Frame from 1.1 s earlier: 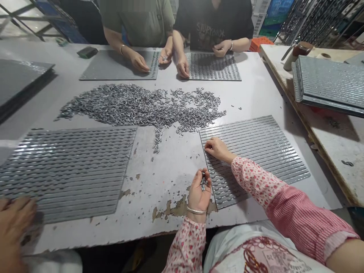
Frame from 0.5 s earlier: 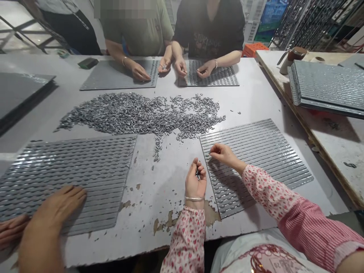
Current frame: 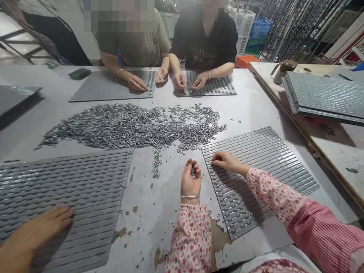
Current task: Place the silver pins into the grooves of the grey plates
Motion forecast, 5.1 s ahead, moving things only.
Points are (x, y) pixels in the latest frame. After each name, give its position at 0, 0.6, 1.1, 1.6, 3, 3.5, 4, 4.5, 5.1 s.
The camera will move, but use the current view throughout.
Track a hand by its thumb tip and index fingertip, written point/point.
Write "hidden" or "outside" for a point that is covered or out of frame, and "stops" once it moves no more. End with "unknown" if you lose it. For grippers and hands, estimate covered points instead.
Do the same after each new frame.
left hand: (192, 164)/(191, 160) (199, 163)/(198, 163) (194, 165)/(195, 160) (194, 166)/(194, 163) (195, 166)/(195, 162) (196, 164)/(195, 161) (195, 164)/(195, 161) (198, 164)/(197, 161) (194, 163)/(194, 160)
right hand: (213, 162)/(213, 163) (209, 161)/(210, 163) (210, 160)/(211, 162) (208, 159)/(210, 161) (207, 157)/(206, 158) (209, 157)/(208, 158) (207, 156)/(208, 157) (208, 156)/(211, 157) (205, 152)/(205, 154)

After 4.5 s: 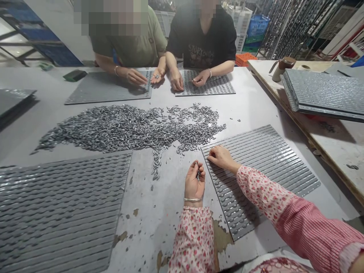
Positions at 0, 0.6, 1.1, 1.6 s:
left hand: (198, 165)/(197, 162) (194, 164)/(194, 161) (189, 167)/(192, 163) (179, 153)/(178, 154)
right hand: (208, 156)/(212, 157) (205, 153)/(205, 155) (207, 155)/(206, 157) (213, 154)/(213, 151)

